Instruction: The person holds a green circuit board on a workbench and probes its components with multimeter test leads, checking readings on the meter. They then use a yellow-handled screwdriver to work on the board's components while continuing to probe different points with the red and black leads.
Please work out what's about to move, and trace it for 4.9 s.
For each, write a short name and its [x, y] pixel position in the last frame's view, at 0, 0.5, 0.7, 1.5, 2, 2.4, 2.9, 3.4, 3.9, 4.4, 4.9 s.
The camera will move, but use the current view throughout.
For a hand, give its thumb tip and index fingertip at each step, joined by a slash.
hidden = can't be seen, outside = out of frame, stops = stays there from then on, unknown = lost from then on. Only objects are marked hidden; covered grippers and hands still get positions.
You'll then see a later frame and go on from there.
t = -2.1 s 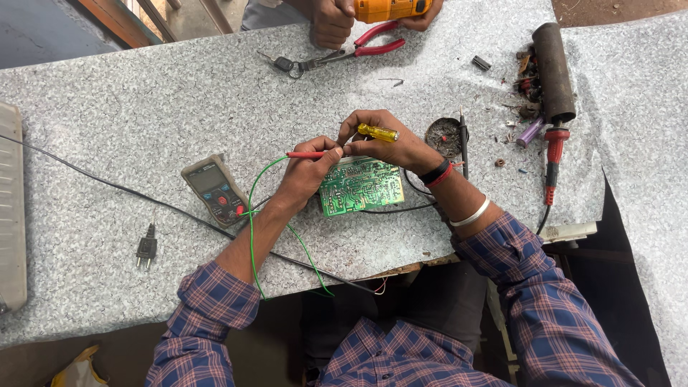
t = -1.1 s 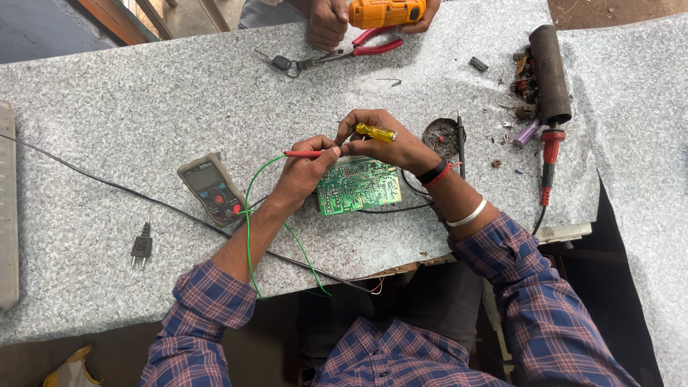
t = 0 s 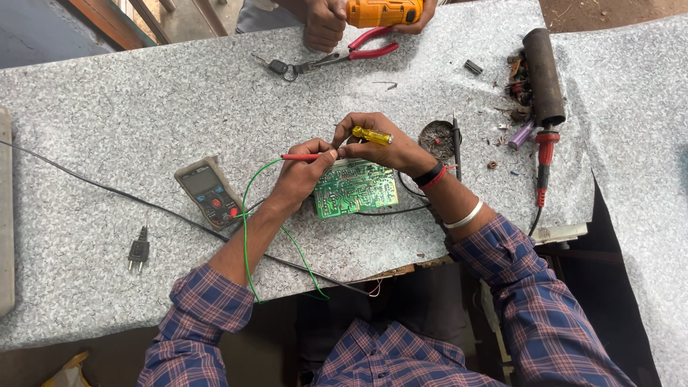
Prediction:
yellow-handled screwdriver: [370, 135] [369, 135] [370, 135] [369, 136] [397, 107] [411, 110] [409, 110] [403, 111] stops
right hand: [338, 153]/[337, 144] [338, 152]/[337, 144] [340, 155]/[338, 145] [338, 152]/[337, 143] [361, 113]/[389, 56] [363, 118]/[424, 51] [361, 118]/[418, 46] [355, 119]/[414, 46] [353, 120]/[405, 54] stops

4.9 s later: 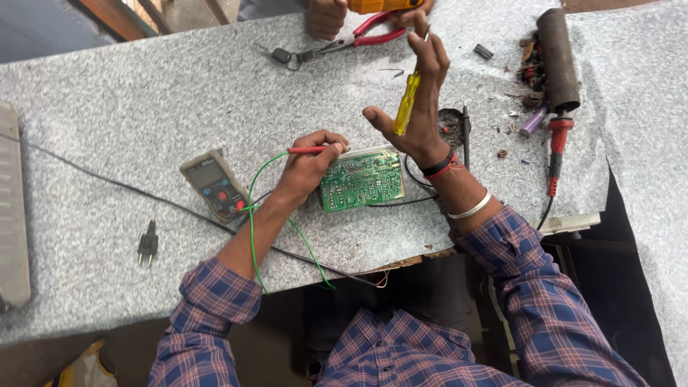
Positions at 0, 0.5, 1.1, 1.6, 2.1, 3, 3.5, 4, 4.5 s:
yellow-handled screwdriver: [407, 101] [406, 102] [407, 100] [406, 99] [391, 102] [412, 86] [434, 97] [404, 113] [403, 112]
right hand: [359, 110]/[413, 36] [357, 113]/[412, 36] [358, 110]/[415, 34] [359, 111]/[408, 33] [352, 121]/[380, 42] [404, 94]/[392, 39] [440, 85]/[402, 62] [366, 94]/[366, 122] [367, 91]/[367, 120]

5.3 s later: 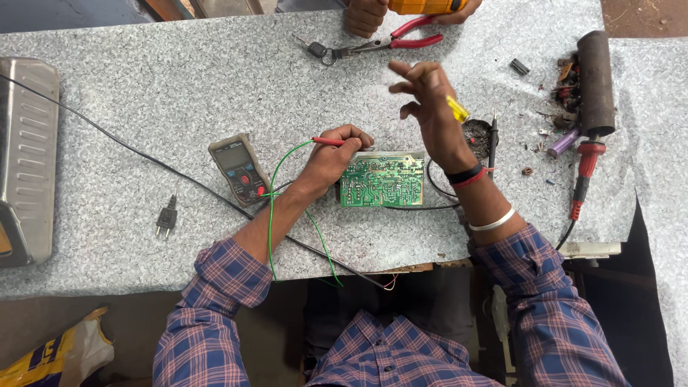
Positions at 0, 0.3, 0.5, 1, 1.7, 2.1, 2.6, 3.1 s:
yellow-handled screwdriver: [454, 108] [455, 119] [450, 118] [447, 120] [472, 103] [484, 105] [410, 144] [409, 140]
red test probe with green lead: [330, 141] [331, 143] [329, 143] [329, 143] [318, 145] [316, 142] [316, 135] [318, 133]
left hand: [361, 140]/[370, 145] [361, 142]/[370, 145] [360, 142]/[369, 145] [359, 143]/[369, 146] [350, 145]/[358, 149] [348, 141]/[356, 144] [343, 121]/[351, 125] [344, 127]/[353, 129]
right hand: [435, 75]/[412, 80] [426, 93]/[409, 120] [414, 97]/[404, 124] [412, 99]/[405, 126] [452, 78]/[444, 48] [467, 67]/[453, 35] [371, 128]/[374, 137] [370, 128]/[373, 139]

